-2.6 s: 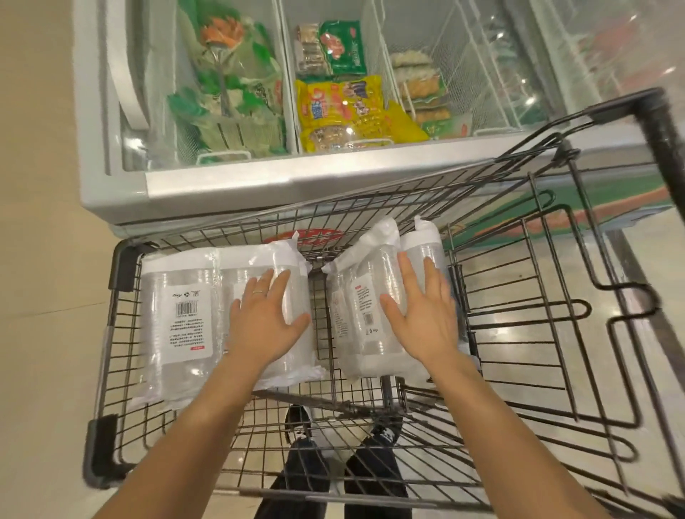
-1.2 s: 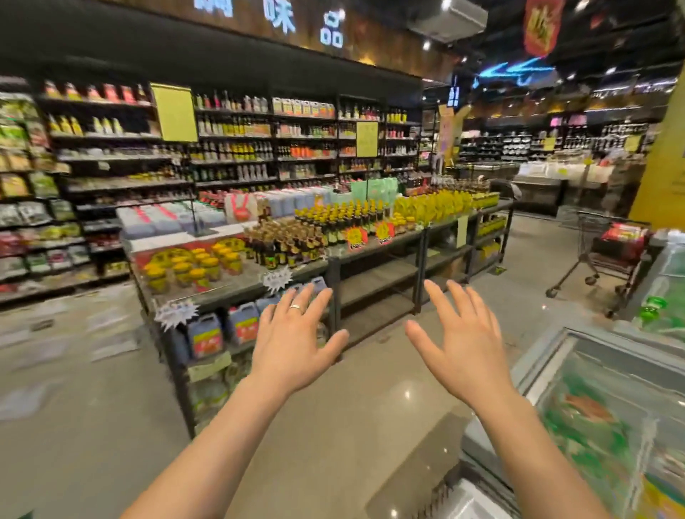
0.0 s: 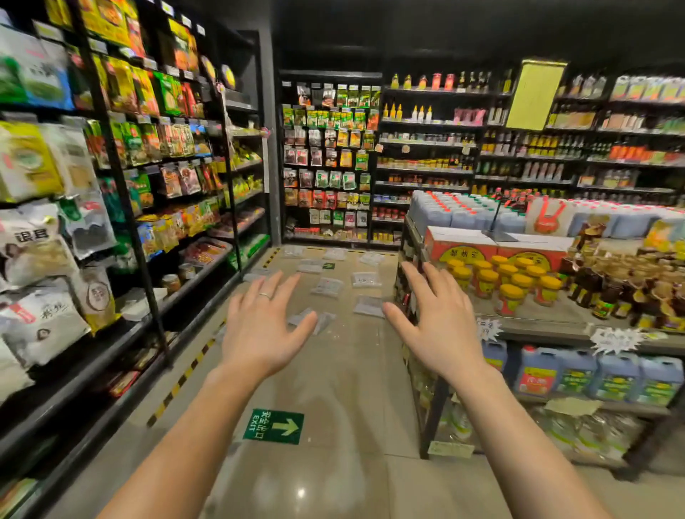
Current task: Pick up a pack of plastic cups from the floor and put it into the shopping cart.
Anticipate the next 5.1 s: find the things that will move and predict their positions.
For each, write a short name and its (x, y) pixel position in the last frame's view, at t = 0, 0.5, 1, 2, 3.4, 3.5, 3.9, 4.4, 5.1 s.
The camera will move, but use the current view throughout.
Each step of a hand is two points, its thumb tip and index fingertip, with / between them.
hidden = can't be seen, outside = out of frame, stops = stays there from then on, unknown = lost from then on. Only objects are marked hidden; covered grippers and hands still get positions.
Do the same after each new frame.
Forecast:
clear pack of plastic cups: (312, 321) (312, 321) (312, 321) (312, 321) (312, 321) (312, 321) (312, 321) (312, 320) (326, 260)
left hand: (315, 309)/(296, 269) (329, 237)/(315, 218) (332, 214)/(319, 202) (312, 198)/(308, 194) (313, 250)/(312, 253) (312, 260)/(311, 263) (309, 295)/(308, 293) (307, 311)/(306, 308) (318, 254)/(316, 249)
right hand: (389, 302)/(404, 263) (368, 230)/(377, 210) (357, 210)/(364, 194) (326, 200)/(334, 195) (324, 253)/(331, 255) (322, 265)/(330, 267) (319, 304)/(327, 303) (318, 316)/(327, 315) (333, 258)/(340, 255)

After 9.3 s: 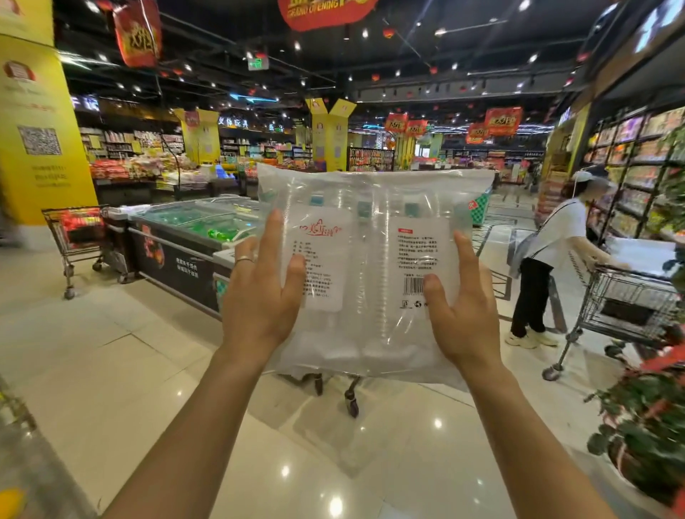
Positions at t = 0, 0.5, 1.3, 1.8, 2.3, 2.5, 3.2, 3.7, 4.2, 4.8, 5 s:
clear pack of plastic cups: (366, 273) (382, 233) (398, 208) (379, 201) (372, 206) (372, 210) (370, 237) (364, 264) (356, 282) (361, 275) (361, 275)
left hand: (297, 254)/(275, 205) (343, 223)/(329, 194) (374, 202)/(365, 185) (360, 198)/(354, 185) (357, 205)/(350, 195) (357, 210)/(351, 201) (358, 244)/(349, 237) (359, 277)/(350, 277) (357, 282)/(349, 287) (355, 275)/(346, 279) (351, 256)/(339, 261)
right hand: (430, 271)/(458, 229) (420, 235)/(437, 209) (422, 210)/(432, 194) (397, 203)/(405, 191) (393, 208)/(395, 198) (391, 212)/(393, 202) (380, 234)/(377, 228) (367, 256)/(363, 252) (357, 286)/(352, 280) (357, 274)/(353, 271) (352, 256)/(347, 254)

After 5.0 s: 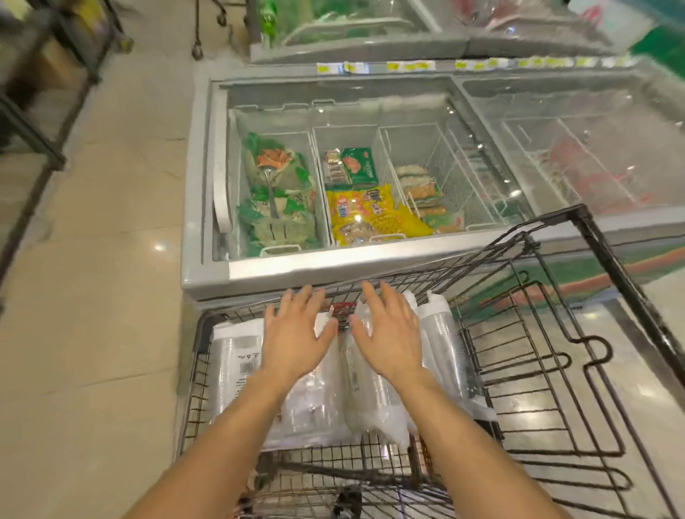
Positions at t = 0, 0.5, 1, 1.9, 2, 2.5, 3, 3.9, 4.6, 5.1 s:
left hand: (335, 317)/(320, 286) (37, 172)/(10, 103) unknown
right hand: (354, 313)/(366, 278) (152, 155)/(186, 86) unknown

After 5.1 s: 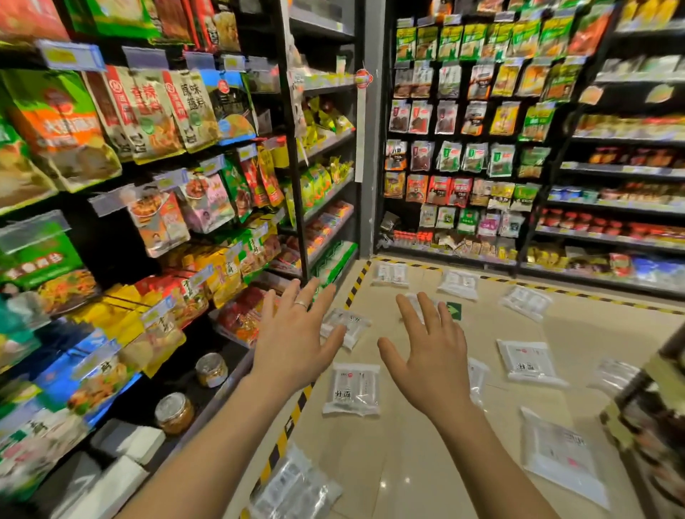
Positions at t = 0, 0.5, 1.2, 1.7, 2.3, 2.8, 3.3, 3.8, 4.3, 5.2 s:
clear pack of plastic cups: (295, 489) (295, 489) (295, 489) (295, 497) (309, 466) (341, 357) (342, 210) (352, 116) (454, 93) outside
left hand: (344, 319)/(332, 282) (306, 325)/(308, 310) (294, 425)/(293, 415) (284, 467)/(283, 451) (294, 444)/(292, 428) (321, 343)/(316, 325) (315, 197)/(304, 173) (319, 98)/(309, 64) (413, 73)/(401, 27) outside
right hand: (385, 336)/(400, 296) (329, 340)/(354, 325) (315, 455)/(333, 446) (308, 497)/(328, 488) (321, 470)/(340, 459) (357, 354)/(375, 342) (371, 205)/(395, 183) (399, 106)/(431, 56) (526, 79)/(585, 8) unknown

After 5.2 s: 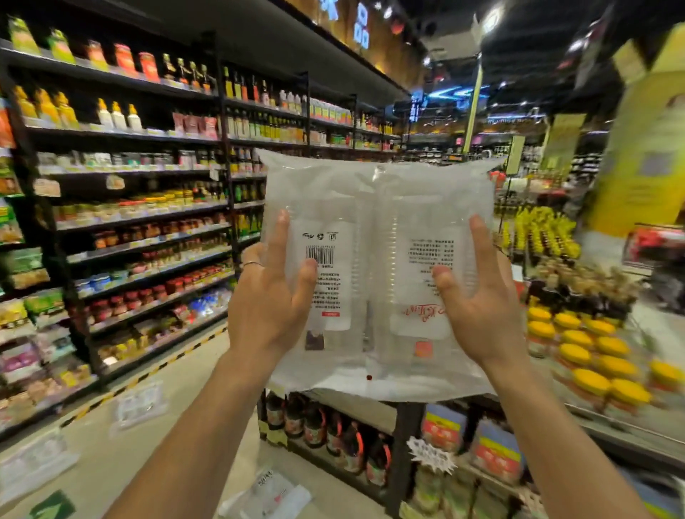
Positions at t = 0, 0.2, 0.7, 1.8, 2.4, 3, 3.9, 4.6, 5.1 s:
clear pack of plastic cups: (372, 276) (410, 254) (574, 248) hidden hidden hidden hidden hidden outside
left hand: (313, 257)/(286, 207) (361, 233)/(339, 194) (519, 225)/(510, 187) outside unknown
right hand: (440, 264)/(475, 214) (471, 247)/(506, 203) (655, 255)/outside unknown

